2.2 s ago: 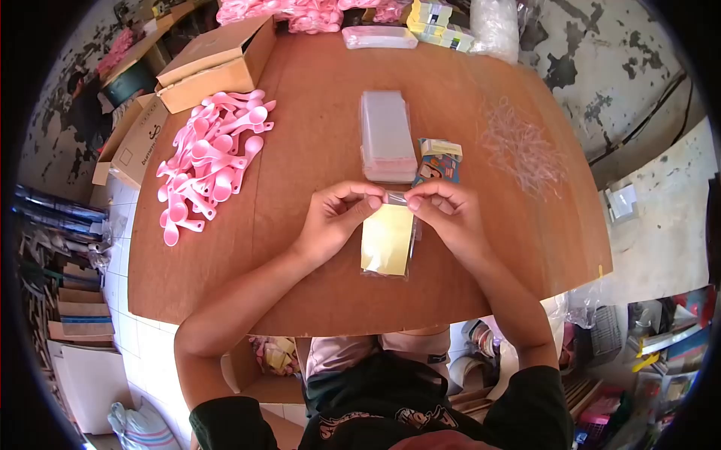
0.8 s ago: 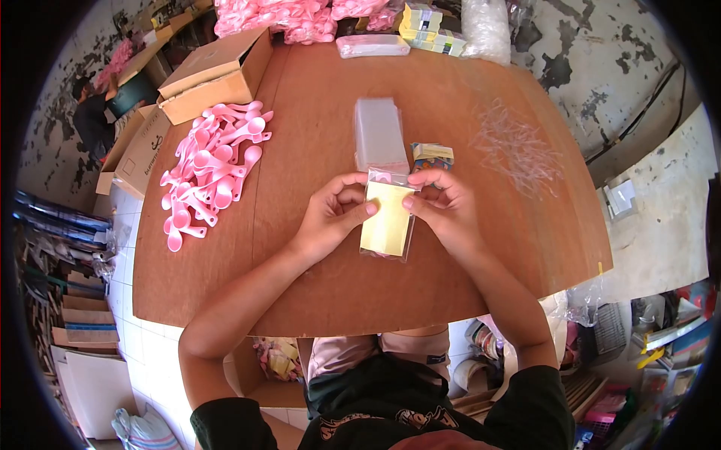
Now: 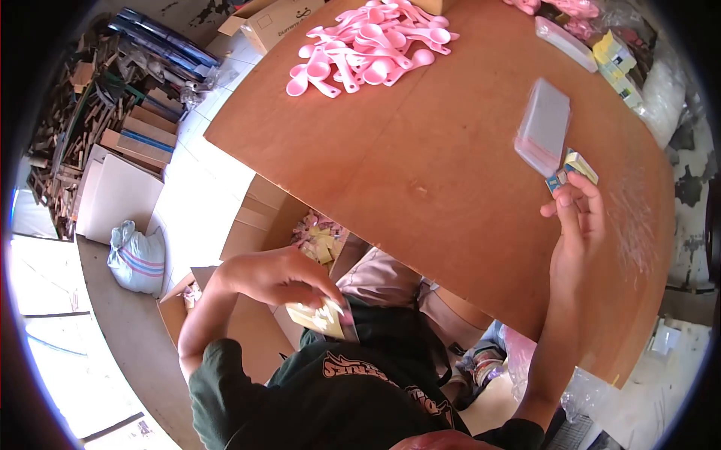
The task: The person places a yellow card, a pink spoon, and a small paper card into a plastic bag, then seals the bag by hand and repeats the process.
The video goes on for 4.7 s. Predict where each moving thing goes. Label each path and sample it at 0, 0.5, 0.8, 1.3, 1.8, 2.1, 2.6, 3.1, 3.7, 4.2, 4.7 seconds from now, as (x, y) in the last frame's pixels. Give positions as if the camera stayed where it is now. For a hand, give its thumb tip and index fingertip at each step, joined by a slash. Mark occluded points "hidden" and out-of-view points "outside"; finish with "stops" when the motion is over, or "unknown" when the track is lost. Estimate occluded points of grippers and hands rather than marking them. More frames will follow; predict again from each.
clear plastic bag: hidden hidden (556, 122) (556, 117) (529, 122) (536, 133) (528, 123) (519, 132) (541, 183) (503, 302) (500, 253)
blue printed card with yellow back: (560, 180) (560, 180) (560, 180) (560, 180) (563, 190) (562, 190) (571, 186) (576, 161) (551, 202) (533, 201) (509, 200)
left hand: (318, 308)/(340, 300) (388, 324)/(420, 317) (529, 140)/(542, 140) (523, 131)/(543, 124) (527, 130)/(534, 127) (525, 122)/(532, 113) (522, 119)/(527, 108) (530, 148)/(546, 136) (545, 199)/(570, 183) (497, 302)/(533, 289) (423, 322)/(424, 272)
right hand: (564, 194)/(568, 175) (523, 190)/(543, 162) (520, 172)/(543, 148) (531, 177)/(546, 150) (570, 193)/(580, 179) (564, 199)/(576, 182) (573, 192)/(578, 187) (603, 176)/(603, 172) (593, 220)/(600, 218) (501, 324)/(517, 299) (470, 316)/(487, 282)

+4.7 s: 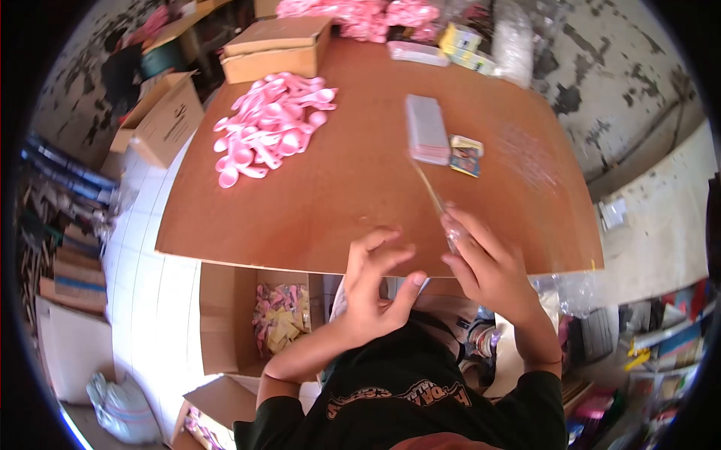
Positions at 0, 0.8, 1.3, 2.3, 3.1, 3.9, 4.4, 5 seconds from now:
clear plastic bag: (442, 214) (331, 215) (328, 216) (356, 206) (362, 211) (391, 213) (452, 152) (441, 220)
blue printed card with yellow back: (428, 188) (313, 207) (308, 206) (330, 198) (336, 203) (373, 196) (396, 222) (427, 259)
pink plastic spoon: hidden (309, 117) (337, 118) (417, 246) (406, 240) (401, 224) (447, 152) (424, 213)
left hand: (424, 281)/(408, 245) (317, 195)/(319, 182) (305, 192)/(317, 181) (330, 186)/(337, 172) (364, 200)/(342, 173) (395, 195)/(409, 188) (393, 193)/(368, 172) (439, 215)/(430, 181)
right hand: (447, 260)/(445, 232) (316, 132)/(311, 119) (354, 140)/(355, 132) (453, 262)/(443, 250) (439, 257)/(432, 252) (437, 241)/(426, 211) (473, 153)/(472, 148) (455, 196)/(461, 167)

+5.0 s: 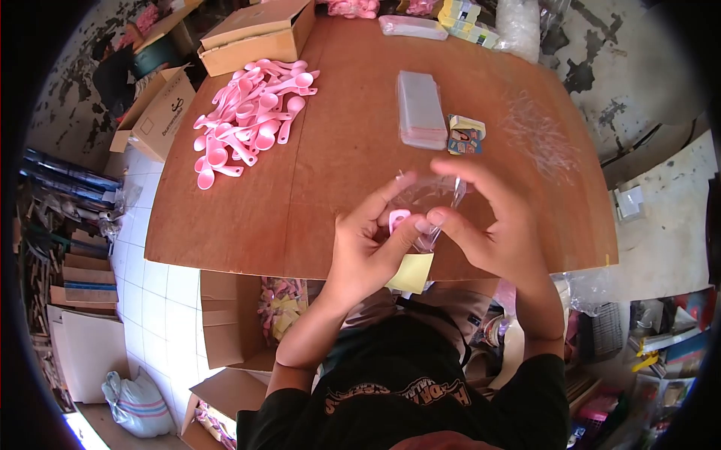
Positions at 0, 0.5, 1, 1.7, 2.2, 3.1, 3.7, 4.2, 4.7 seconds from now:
clear plastic bag: (421, 231) (407, 252) (427, 254) (434, 236) (455, 241) (408, 148) (389, 142) (422, 143) (437, 136)
blue printed card with yellow back: (410, 271) (400, 290) hidden hidden hidden (407, 169) (392, 163) (421, 168) (434, 155)
pink plastic spoon: (399, 222) (401, 238) (419, 260) (429, 239) (433, 247) (394, 135) (374, 130) (416, 136) (433, 131)
thin clear adhesive backing strip: hidden hidden hidden hidden (507, 209) (516, 131) hidden hidden hidden
left hand: (421, 222)/(411, 179) (425, 239)/(416, 197) (430, 264)/(440, 222) (437, 240)/(440, 210) (448, 257)/(459, 217) (410, 137)/(411, 132) (392, 131)/(394, 125) (400, 147)/(409, 133) (396, 144)/(405, 135)
right hand: (437, 202)/(444, 164) (433, 212)/(438, 200) (459, 221)/(459, 214) (456, 217)/(457, 204) (514, 199)/(519, 193) (525, 140)/(515, 125) (509, 120)/(504, 112) (432, 131)/(425, 132) (447, 127)/(443, 121)

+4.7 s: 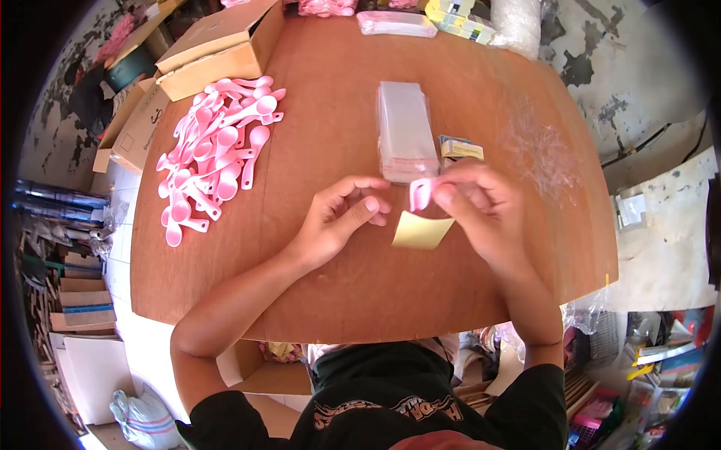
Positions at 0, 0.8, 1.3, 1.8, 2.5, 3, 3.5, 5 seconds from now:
clear plastic bag: (425, 202) (407, 221) (399, 222) (392, 235) (394, 238) (289, 418) hidden hidden
blue printed card with yellow back: (421, 231) (405, 249) (395, 261) (393, 254) (393, 255) hidden hidden hidden
pink plastic spoon: (420, 196) (397, 214) (384, 212) (374, 212) (380, 214) hidden hidden hidden
pile of pink plastic spoons: (216, 150) (216, 150) (216, 150) (216, 150) (216, 150) (216, 150) (216, 150) (233, 140)
left hand: (375, 202)/(386, 184) (391, 234)/(393, 187) (380, 212)/(388, 179) (365, 193)/(380, 186) (371, 211)/(377, 199) (290, 422)/(309, 421) (230, 409)/(248, 393) (204, 75)/(217, 80)
right hand: (440, 191)/(434, 179) (416, 196)/(411, 189) (415, 199)/(409, 191) (415, 195)/(407, 189) (422, 210)/(412, 202) (424, 197)/(422, 177) (403, 220)/(399, 211) (369, 256)/(371, 253)

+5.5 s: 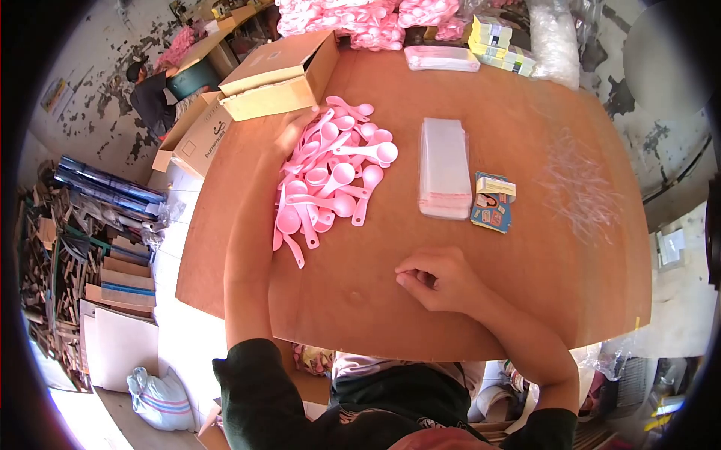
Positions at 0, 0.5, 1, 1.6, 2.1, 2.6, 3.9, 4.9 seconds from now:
pile of pink plastic spoons: (330, 172) (348, 175) stops
clear plastic bag: (445, 166) (445, 166) (445, 166) (445, 166) (443, 167) (442, 165) (426, 216) (417, 228)
blue printed card with yellow back: (491, 210) (491, 210) (491, 210) (491, 210) hidden hidden (487, 210) (449, 232)
pink plastic spoon: (371, 152) (392, 149) stops
left hand: (316, 108)/(331, 113) (336, 98)/(336, 100) (368, 92)/(339, 91) (348, 272)/(356, 228) (370, 243)/(377, 205) (419, 249)/(434, 233) (418, 225)/(417, 201) (429, 253)/(437, 205)
right hand: (403, 278)/(405, 275) (404, 278)/(404, 274) (405, 278)/(405, 276) (407, 268)/(406, 265) (455, 183)/(456, 177) (448, 192)/(451, 196) (492, 221)/(492, 211) (472, 226)/(472, 224)

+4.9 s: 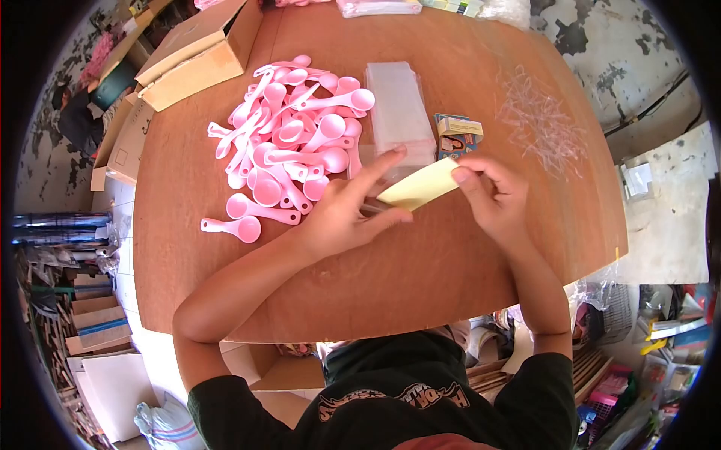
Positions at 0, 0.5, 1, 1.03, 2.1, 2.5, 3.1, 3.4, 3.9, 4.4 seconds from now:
clear plastic bag: (381, 186) (394, 193) (441, 201) (445, 205) (394, 159) (396, 166) (401, 166) (396, 162) (398, 163) (400, 168)
blue printed card with yellow back: (420, 184) (418, 198) (437, 202) (440, 205) (386, 128) (384, 125) (393, 129) (385, 124) (381, 129) (380, 133)
pink plastic spoon: (341, 101) (341, 101) (341, 101) (341, 101) (341, 101) (341, 101) (318, 81) (444, 95) (412, 244) (412, 196)
left hand: (403, 213)/(405, 154) (413, 210)/(418, 142) (469, 188)/(485, 171) (473, 195)/(490, 179) (407, 133)/(417, 153) (405, 128)/(419, 135) (407, 133)/(417, 143) (402, 128)/(414, 134) (383, 116)/(408, 131) (367, 117)/(411, 137)
right hand: (451, 175)/(450, 172) (450, 187)/(455, 178) (460, 205)/(464, 186) (457, 208)/(460, 188) (415, 224)/(405, 205) (361, 117)/(350, 102) (333, 82)/(317, 74) (444, 92)/(440, 28) (431, 288)/(434, 291) (432, 247)/(421, 247)

